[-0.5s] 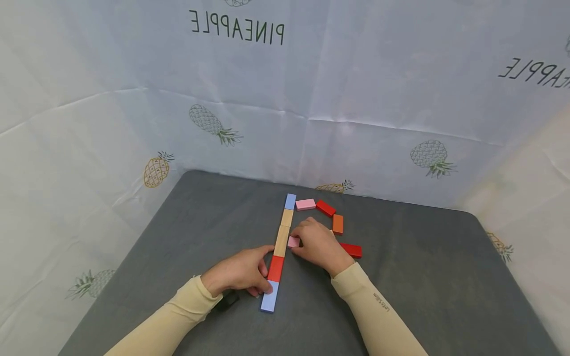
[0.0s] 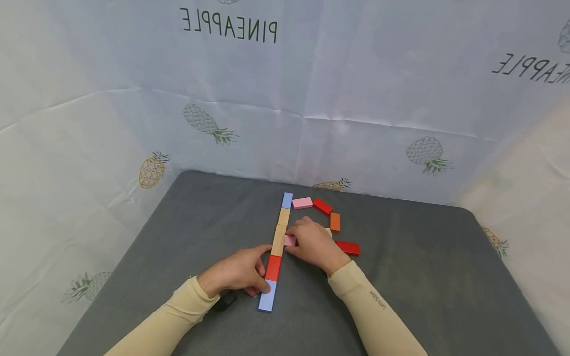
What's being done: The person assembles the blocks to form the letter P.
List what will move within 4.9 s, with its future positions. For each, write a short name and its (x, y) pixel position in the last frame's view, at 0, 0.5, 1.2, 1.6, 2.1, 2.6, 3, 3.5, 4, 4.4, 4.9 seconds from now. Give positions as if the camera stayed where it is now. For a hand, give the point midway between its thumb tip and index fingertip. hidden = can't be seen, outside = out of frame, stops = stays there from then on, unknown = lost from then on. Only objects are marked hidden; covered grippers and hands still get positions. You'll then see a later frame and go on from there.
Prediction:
red rectangular block: (348, 248) hidden hidden hidden hidden (348, 247) (350, 250) (320, 238) (307, 241) stops
right hand: (287, 245) (316, 239) (326, 243) (328, 245) (327, 244) (340, 246) (351, 255) (322, 244) (307, 246) stops

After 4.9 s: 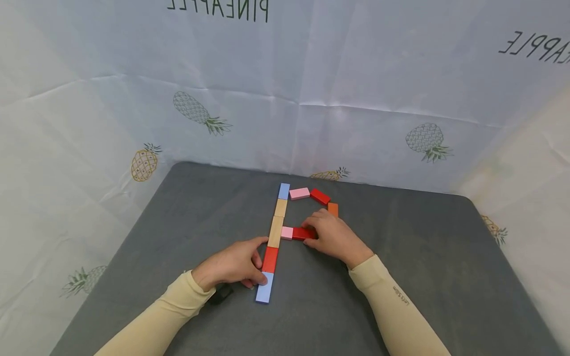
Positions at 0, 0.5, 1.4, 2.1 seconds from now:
right hand: (304, 238) (337, 218) (328, 234) (328, 239)

